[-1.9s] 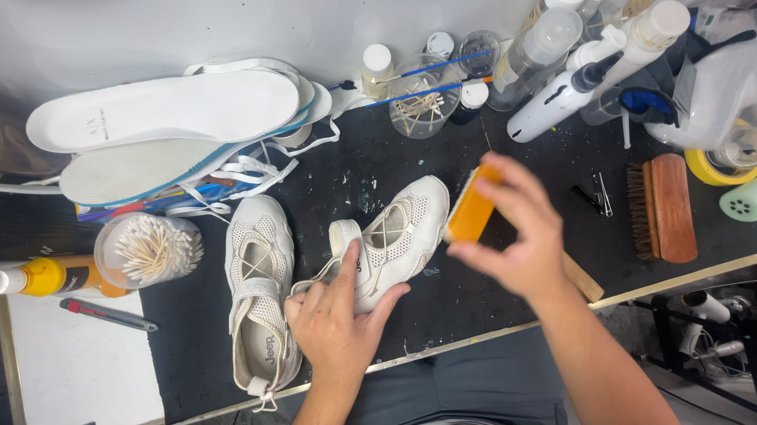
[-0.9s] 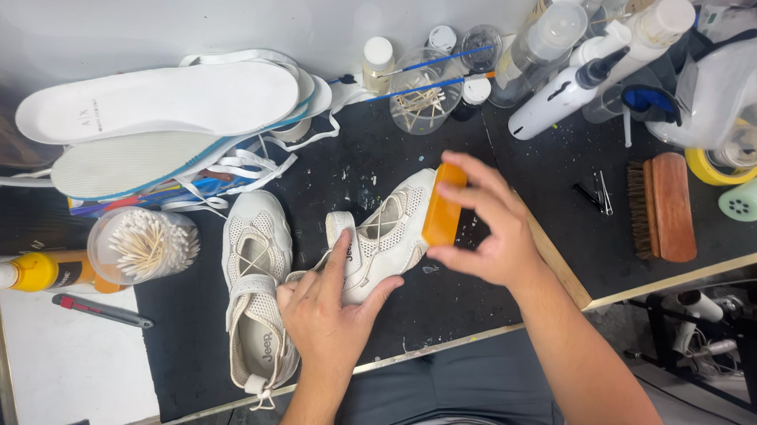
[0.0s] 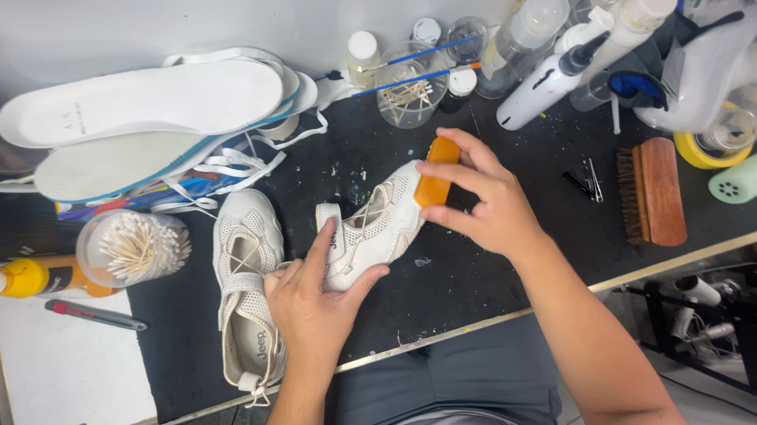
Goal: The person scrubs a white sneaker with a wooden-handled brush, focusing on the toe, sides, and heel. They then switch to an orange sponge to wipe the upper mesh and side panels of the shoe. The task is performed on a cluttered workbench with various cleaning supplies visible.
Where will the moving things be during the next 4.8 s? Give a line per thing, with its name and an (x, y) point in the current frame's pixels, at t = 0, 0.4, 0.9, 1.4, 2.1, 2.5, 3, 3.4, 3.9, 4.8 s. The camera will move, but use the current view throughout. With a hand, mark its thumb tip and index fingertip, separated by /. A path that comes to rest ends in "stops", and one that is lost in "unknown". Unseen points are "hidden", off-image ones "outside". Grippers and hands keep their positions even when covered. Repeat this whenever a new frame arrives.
white mesh sneaker: (369, 233) (370, 229) (369, 224) (372, 231) (371, 229) (375, 228) (377, 230) (374, 227) (374, 229) (381, 249)
orange scrub brush: (436, 172) (446, 153) (443, 146) (444, 158) (432, 180) (469, 159) (461, 163) (450, 180) (447, 171) (496, 174)
left hand: (389, 274)/(330, 225) (387, 271)/(328, 221) (389, 267)/(330, 217) (390, 273)/(334, 223) (394, 269)/(334, 218) (393, 269)/(334, 219) (393, 272)/(336, 220) (394, 266)/(335, 213) (395, 265)/(336, 211) (389, 304)/(323, 249)
right hand: (433, 205)/(432, 160) (429, 194)/(432, 151) (426, 192)/(428, 150) (426, 201)/(427, 160) (431, 210)/(427, 168) (449, 195)/(451, 155) (447, 196)/(444, 158) (441, 216)/(434, 176) (435, 209)/(431, 171) (427, 275)/(465, 169)

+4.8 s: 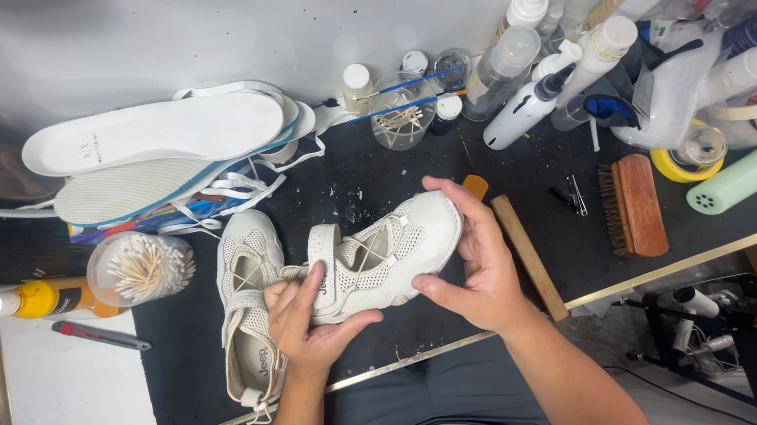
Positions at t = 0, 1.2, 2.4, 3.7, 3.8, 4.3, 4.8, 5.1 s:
white mesh sneaker: (373, 262) (349, 243) (349, 239) (347, 233) (350, 232) (357, 233) (358, 248) (363, 263)
orange scrub brush: (473, 189) (444, 212) (388, 228) (381, 225) (408, 186) (369, 270) (448, 178) (432, 212)
left hand: (384, 316)/(319, 264) (339, 260)/(316, 233) (345, 260)/(322, 229) (338, 248)/(323, 229) (339, 249)/(329, 233) (346, 263)/(341, 237) (344, 283)/(344, 276) (340, 297)/(341, 289)
right hand: (416, 285)/(445, 185) (434, 254)/(439, 191) (369, 271)/(365, 231) (371, 257)/(362, 225) (386, 227)/(386, 192) (370, 293)/(369, 250) (426, 209)/(437, 173) (433, 239)/(431, 200)

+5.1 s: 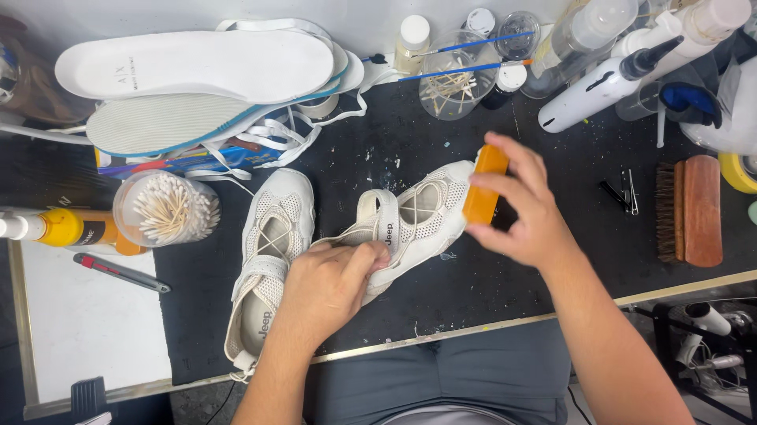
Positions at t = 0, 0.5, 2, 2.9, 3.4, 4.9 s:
white mesh sneaker: (402, 230) (418, 236) (384, 215) (392, 205) stops
orange scrub brush: (485, 185) (530, 142) (436, 145) (407, 234) (404, 257) (431, 190)
left hand: (373, 263)/(377, 255) (398, 287)/(398, 253) (370, 275)/(345, 241) (371, 270)/(358, 232) (370, 269)/(357, 233) (376, 270)/(363, 235)
right hand: (476, 214)/(483, 172) (492, 174)/(512, 132) (412, 192)/(420, 139) (386, 271)/(386, 237) (390, 299)/(385, 261) (394, 233)/(395, 199)

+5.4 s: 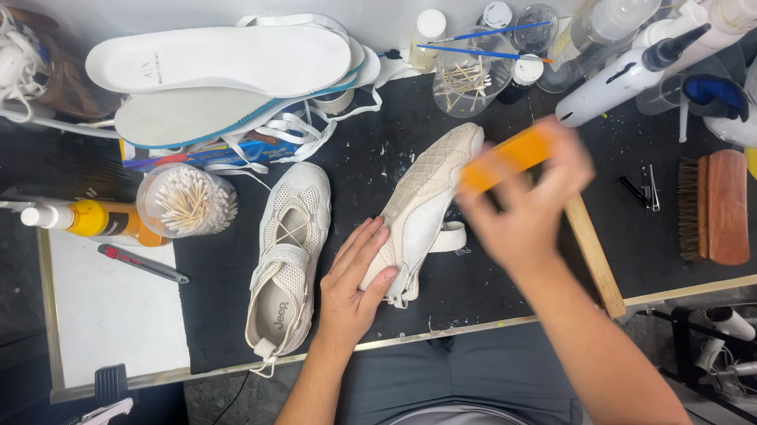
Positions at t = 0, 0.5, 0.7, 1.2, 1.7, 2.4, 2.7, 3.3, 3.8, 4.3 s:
white mesh sneaker: (420, 207) (419, 195) (419, 209) (424, 208) (429, 227) (424, 203) (421, 200) (440, 216) (460, 213) (460, 204)
orange scrub brush: (506, 159) (491, 169) (493, 168) (489, 170) (589, 176) (643, 203) stops
left hand: (395, 266)/(383, 228) (433, 255)/(375, 175) (406, 266)/(389, 192) (404, 266)/(398, 196) (409, 243)/(410, 222) (427, 298)/(409, 260) (423, 298)/(415, 287) (336, 259)/(374, 235) (346, 242)/(382, 225) (379, 280)/(343, 215)
right hand: (462, 183)/(482, 159) (461, 202)/(479, 161) (450, 207)/(470, 162) (451, 211)/(464, 174) (545, 206)/(568, 173) (607, 226)/(621, 202) (610, 214)/(623, 187) (523, 193)/(507, 146) (544, 199)/(548, 161) (532, 202)/(553, 159)

